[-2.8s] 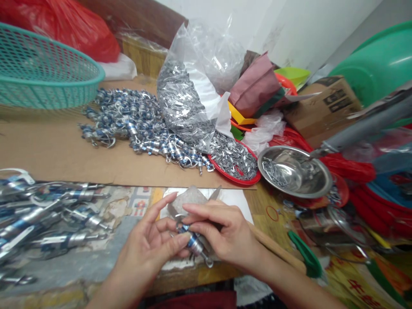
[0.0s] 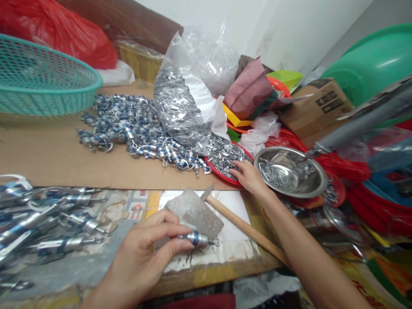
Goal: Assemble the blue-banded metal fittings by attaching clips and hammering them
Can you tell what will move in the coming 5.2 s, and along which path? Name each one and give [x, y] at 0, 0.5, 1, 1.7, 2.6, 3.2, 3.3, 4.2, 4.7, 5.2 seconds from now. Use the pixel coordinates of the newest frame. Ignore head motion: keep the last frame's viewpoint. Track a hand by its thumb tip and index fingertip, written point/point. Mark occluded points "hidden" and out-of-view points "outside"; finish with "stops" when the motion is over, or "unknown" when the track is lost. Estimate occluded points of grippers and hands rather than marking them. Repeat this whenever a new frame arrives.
wooden-handled hammer: [239, 223] [239, 223] [239, 223] [239, 223] [239, 223] [239, 223] [239, 223] [234, 219] [224, 243] [228, 217]
blue-banded metal fitting: [195, 239] [194, 240] [191, 236] [192, 238] [188, 247] [188, 246] [188, 245] [188, 246] [190, 248] [191, 240]
left hand: [186, 236]/[196, 236] [184, 238]/[195, 236] [183, 235]/[188, 214] [185, 232]/[192, 237] [187, 234]/[175, 204] [187, 238]/[173, 201] [187, 238]/[174, 201] [188, 237]/[173, 203] [189, 237]/[171, 200] [184, 236]/[187, 238]
right hand: [229, 168]/[230, 164] [233, 165]/[232, 163] [217, 185]/[220, 171] [199, 256]/[193, 253] [230, 170]/[222, 169] [233, 172]/[227, 171] [224, 185]/[219, 186] [232, 222]/[230, 216] [256, 266]/[232, 238] [225, 212]/[221, 205]

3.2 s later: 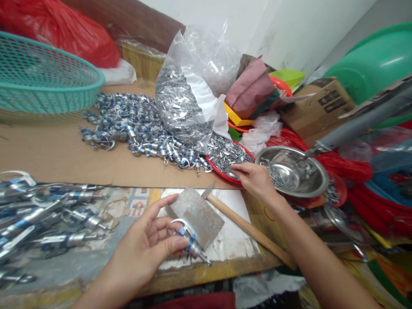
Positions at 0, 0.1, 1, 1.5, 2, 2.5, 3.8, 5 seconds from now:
wooden-handled hammer: [241, 222] [241, 222] [235, 218] [226, 240] [229, 215] [243, 231] stops
blue-banded metal fitting: [190, 243] [190, 242] [190, 243] [192, 246] [192, 237] [195, 234] [192, 235] [187, 234]
left hand: [189, 235]/[175, 198] [189, 235]/[176, 199] [190, 234]/[175, 201] [191, 234]/[173, 198] [186, 233]/[189, 235] [189, 230]/[196, 226] [187, 235]/[191, 239] [190, 237]/[175, 202]
right hand: [234, 171]/[228, 170] [226, 184]/[221, 185] [233, 220]/[231, 215] [258, 264]/[234, 235] [226, 211]/[222, 203] [232, 166]/[233, 162] [209, 250]/[194, 248] [203, 242]/[195, 236]

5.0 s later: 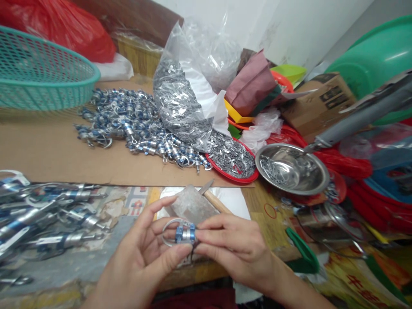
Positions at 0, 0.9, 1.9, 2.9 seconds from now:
wooden-handled hammer: [223, 209] [223, 209] [223, 209] [238, 208]
left hand: [190, 236]/[174, 201] [187, 234]/[170, 218] stops
right hand: [203, 242]/[194, 235] [240, 166]/[237, 165] [205, 220]/[191, 225] [237, 219]/[231, 205]

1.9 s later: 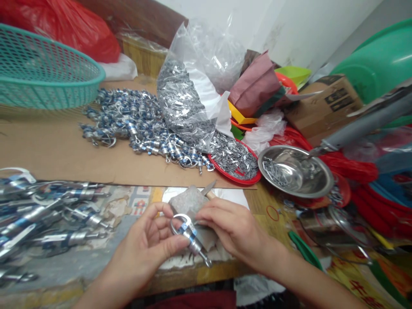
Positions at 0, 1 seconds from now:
wooden-handled hammer: [214, 196] [242, 210]
right hand: [208, 222]/[194, 226] [240, 221]/[234, 207]

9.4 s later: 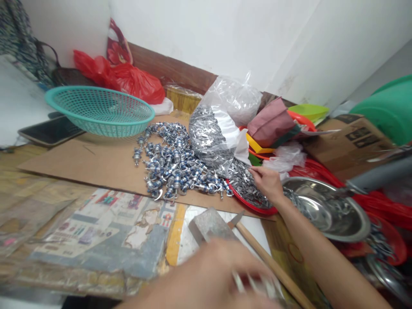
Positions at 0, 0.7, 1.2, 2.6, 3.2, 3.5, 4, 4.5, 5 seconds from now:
blue-banded metal fitting: [254, 285] [197, 198] [213, 235] [219, 246] [214, 252] [215, 251] [212, 257] stops
left hand: outside/[234, 303] [198, 189]/[189, 171] [210, 239]/[210, 227] [213, 237]/[217, 250] [213, 236]/[215, 238] [216, 248]/[204, 217] [210, 243]/[200, 217] [212, 244]/[196, 217] [211, 244]/[195, 217]
right hand: [248, 169]/[248, 168] [245, 220]/[245, 212] [226, 232]/[223, 223] [225, 261]/[215, 256] [222, 260]/[215, 250] [224, 252]/[218, 247] [247, 185]/[248, 182] [234, 218]/[229, 217] [212, 243]/[208, 244]

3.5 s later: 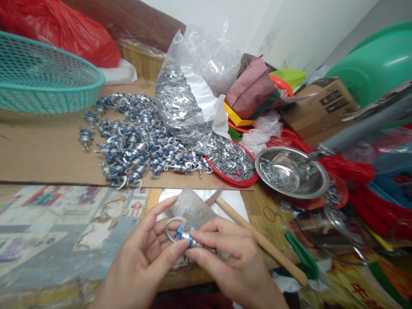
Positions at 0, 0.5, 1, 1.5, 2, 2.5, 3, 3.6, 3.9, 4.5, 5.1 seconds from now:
wooden-handled hammer: [254, 233] [254, 233] [254, 233] [254, 233] [233, 215] [236, 222] [237, 212] [253, 237] stops
blue-banded metal fitting: [187, 237] [186, 242] [187, 239] [186, 240] [187, 240] [188, 239] [187, 238] [191, 243] [193, 237] [190, 243] [187, 250]
left hand: [186, 235]/[175, 202] [182, 229]/[172, 202] [185, 230]/[167, 203] [184, 230]/[167, 202] [184, 230]/[167, 203] [186, 230]/[168, 202] [182, 231]/[179, 218] [182, 236]/[188, 240] [186, 235]/[188, 217] [184, 239]/[195, 241] [186, 254]/[187, 238]
right hand: [197, 236]/[190, 233] [225, 161]/[227, 158] [210, 197]/[205, 197] [185, 228]/[181, 229] [227, 216]/[226, 205] [240, 244]/[219, 220] [231, 219]/[225, 201] [229, 164]/[229, 162] [214, 190]/[213, 193] [195, 260]/[189, 248] [198, 258]/[190, 247]

